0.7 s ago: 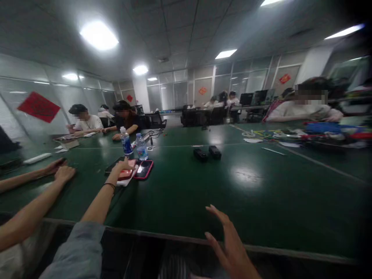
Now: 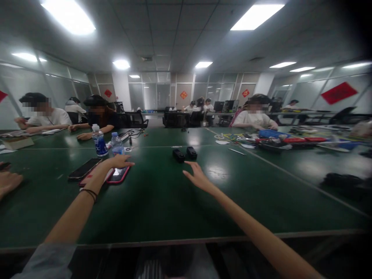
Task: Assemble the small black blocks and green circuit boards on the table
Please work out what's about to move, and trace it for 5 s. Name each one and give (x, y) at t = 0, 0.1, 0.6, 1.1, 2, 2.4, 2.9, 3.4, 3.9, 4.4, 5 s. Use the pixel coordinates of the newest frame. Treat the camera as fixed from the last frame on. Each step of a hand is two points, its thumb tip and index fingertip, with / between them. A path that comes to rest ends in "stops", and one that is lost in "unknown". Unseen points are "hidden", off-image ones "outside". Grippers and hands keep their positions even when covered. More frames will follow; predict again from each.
black plastic block case: (178, 155) (178, 155) (170, 161) (165, 161) (167, 162) (167, 162) (167, 162) (167, 162) (169, 158) (166, 167) (165, 167)
black plastic block case: (191, 153) (191, 153) (191, 153) (189, 150) (182, 155) (182, 155) (182, 155) (182, 155) (180, 154) (175, 165) (172, 167)
left hand: (134, 158)/(131, 157) (151, 164)/(151, 162) (168, 160)/(166, 157) (168, 160)/(163, 155) (154, 151)/(155, 152) (156, 151)/(157, 151) (201, 161)/(199, 162) (202, 159)/(201, 165) (173, 158)/(169, 151) (165, 159)/(164, 156) (166, 163)/(163, 162)
right hand: (185, 171)/(185, 162) (180, 162)/(182, 153) (173, 171)/(169, 164) (190, 153)/(192, 145) (145, 190)/(144, 183) (148, 173)/(147, 173) (192, 133)/(190, 133) (191, 138)/(189, 138) (181, 153)/(182, 150) (175, 165)/(177, 159) (169, 177)/(173, 161)

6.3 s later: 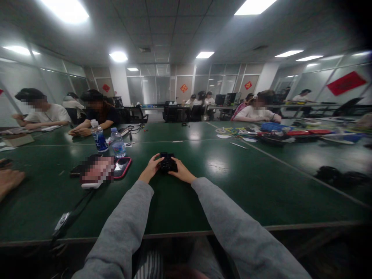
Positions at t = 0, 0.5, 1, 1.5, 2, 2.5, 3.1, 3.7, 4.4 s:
black plastic block case: (163, 161) (164, 160) (165, 160) (167, 160) (173, 158) (177, 160) (177, 159) (169, 162) (170, 162)
black plastic block case: (171, 162) (172, 162) (178, 157) stops
left hand: (164, 158)/(160, 154) (166, 160)/(159, 150) (167, 161)/(160, 148) (168, 160)/(163, 148) (171, 162)/(172, 150) (175, 160)/(170, 151) (170, 156)/(169, 152) stops
right hand: (169, 173)/(172, 157) (172, 172)/(173, 157) (181, 162)/(182, 154) (166, 168)/(170, 156) (172, 161)/(176, 156) (181, 155)/(176, 156) (180, 155)/(173, 157) (169, 162)/(169, 160) (170, 164)/(170, 161)

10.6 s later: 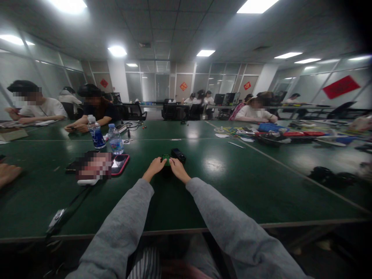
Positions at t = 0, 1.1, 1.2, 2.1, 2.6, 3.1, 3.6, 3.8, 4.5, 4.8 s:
black plastic block case: (166, 160) (165, 162) (165, 160) (165, 162) (162, 162) (157, 160) (159, 160) (161, 161) (171, 154) (168, 157)
green circuit board with components: (166, 160) (165, 162) (165, 160) (166, 162) hidden hidden hidden hidden (158, 160) (157, 160)
left hand: (166, 159)/(164, 162) (165, 159)/(163, 160) (165, 159)/(163, 160) (164, 160)/(163, 161) (162, 152)/(165, 157) (150, 153)/(162, 154) (152, 152)/(164, 155) (153, 152)/(166, 155) (152, 151)/(162, 154) (154, 151)/(160, 156)
right hand: (170, 160)/(168, 158) (169, 160)/(167, 158) (169, 159)/(167, 157) (170, 163)/(168, 158) (166, 164)/(166, 153) (176, 160)/(180, 152) (177, 159)/(180, 151) (166, 160)/(170, 152) (171, 157)/(177, 149) (169, 162)/(171, 153)

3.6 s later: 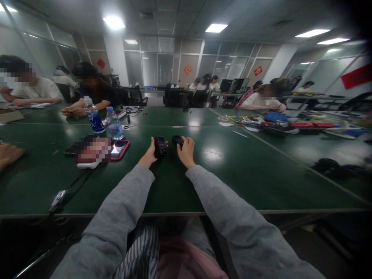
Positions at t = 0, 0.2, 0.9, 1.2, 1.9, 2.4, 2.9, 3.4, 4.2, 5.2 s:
black plastic block case: (160, 146) (161, 147) (173, 139) (169, 143) (175, 143) (178, 144) (178, 144) (173, 144) (170, 141) (170, 141)
black plastic block case: (177, 141) (187, 142) (187, 142) (187, 142) (187, 142) (187, 142) (187, 142) (187, 142) (183, 142) (182, 147)
left hand: (153, 137)/(165, 141) (154, 137)/(167, 141) (152, 136)/(163, 140) (155, 136)/(161, 141) (161, 137)/(165, 142) (160, 135)/(165, 138) (163, 137)/(162, 137) (165, 158)/(160, 138) (164, 150)/(160, 139) (176, 154)/(179, 153)
right hand: (179, 145)/(183, 137) (167, 146)/(171, 137) (172, 143)/(179, 134) (170, 147)/(173, 139) (175, 143)/(178, 139) (159, 150)/(163, 139) (163, 151)/(165, 143) (178, 146)/(177, 143) (183, 143)/(186, 134) (183, 154)/(186, 146)

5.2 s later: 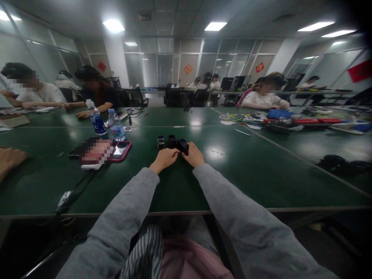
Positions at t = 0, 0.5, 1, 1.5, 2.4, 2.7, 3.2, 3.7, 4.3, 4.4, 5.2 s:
black plastic block case: (183, 146) (182, 151) (182, 151) (177, 143) (188, 140) (187, 142) (189, 142) (186, 139) stops
green circuit board with components: hidden hidden hidden hidden hidden (146, 142) (154, 141) (157, 144) stops
left hand: (178, 154)/(180, 152) (177, 148)/(176, 155) (180, 146)/(179, 148) (167, 137)/(178, 148) unknown
right hand: (184, 153)/(187, 146) (179, 157)/(185, 149) (179, 156)/(183, 145) (178, 151)/(182, 140) (187, 143)/(193, 139) (186, 145)/(192, 141) (172, 149)/(171, 139) (177, 147)/(177, 143) (179, 148)/(180, 139) (179, 148)/(179, 141) (173, 150)/(170, 145)

